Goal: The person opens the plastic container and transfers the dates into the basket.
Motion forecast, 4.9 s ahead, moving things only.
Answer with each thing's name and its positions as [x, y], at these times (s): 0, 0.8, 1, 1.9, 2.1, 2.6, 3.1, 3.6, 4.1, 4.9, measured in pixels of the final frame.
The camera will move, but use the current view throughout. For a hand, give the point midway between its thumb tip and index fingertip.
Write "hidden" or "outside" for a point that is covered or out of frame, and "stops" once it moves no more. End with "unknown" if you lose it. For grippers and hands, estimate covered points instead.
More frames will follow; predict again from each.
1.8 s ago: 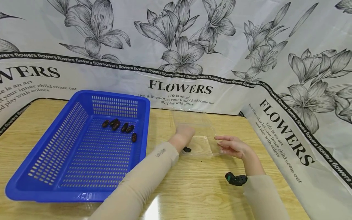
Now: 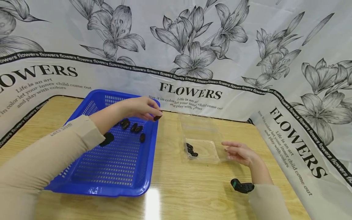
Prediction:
dark brown date: [158, 117] [135, 136] [134, 139] [136, 139] stops
left hand: [167, 115] [143, 134] [143, 136] [140, 137] [143, 129] [168, 114] [192, 124] [208, 134] [201, 139] [200, 142]

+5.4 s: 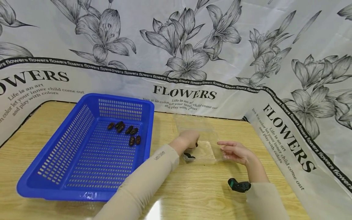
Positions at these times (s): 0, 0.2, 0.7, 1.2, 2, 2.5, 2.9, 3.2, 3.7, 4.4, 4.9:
dark brown date: [196, 145] [198, 144] [202, 135] [192, 123] [161, 116] [144, 122] [133, 128] [128, 135] [124, 142] stops
left hand: [199, 145] [203, 144] [209, 135] [199, 121] [169, 114] [153, 121] [142, 125] [136, 132] [133, 139] [130, 139] [137, 125]

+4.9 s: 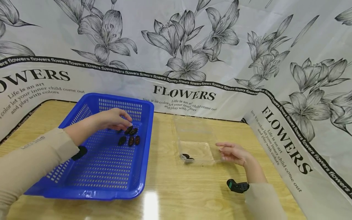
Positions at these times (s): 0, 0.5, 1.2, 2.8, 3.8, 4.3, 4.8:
left hand: [137, 124] [155, 118] [188, 123] [196, 152] [196, 156] stops

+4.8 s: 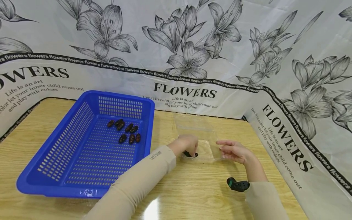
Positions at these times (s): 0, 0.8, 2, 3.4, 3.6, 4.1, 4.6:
dark brown date: [195, 155] [195, 145] [158, 120] [113, 137] stops
left hand: [199, 155] [199, 146] [164, 120] [121, 135] [122, 136] [122, 135] [125, 121]

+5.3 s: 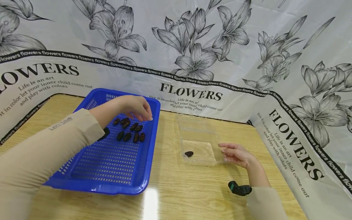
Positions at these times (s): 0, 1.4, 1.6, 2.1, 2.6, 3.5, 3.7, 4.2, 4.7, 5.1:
dark brown date: [189, 154] [189, 154] [189, 154] [189, 154] [189, 154] [192, 158] [192, 158] [194, 156] [199, 148] [202, 141]
left hand: [156, 119] [197, 126] [203, 132] [206, 143] [193, 147] [196, 158] [196, 158] [198, 155] [204, 149] [207, 141]

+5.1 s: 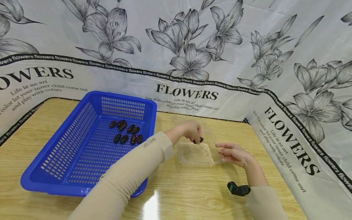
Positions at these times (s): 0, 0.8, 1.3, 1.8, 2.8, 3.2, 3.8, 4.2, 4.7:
dark brown date: [199, 141] [196, 136] [187, 130] [177, 126] [146, 117] [134, 115] [119, 117] [115, 121] [113, 127]
left hand: [204, 141] [202, 137] [193, 130] [184, 125] [153, 117] [141, 115] [127, 116] [123, 121] [121, 129]

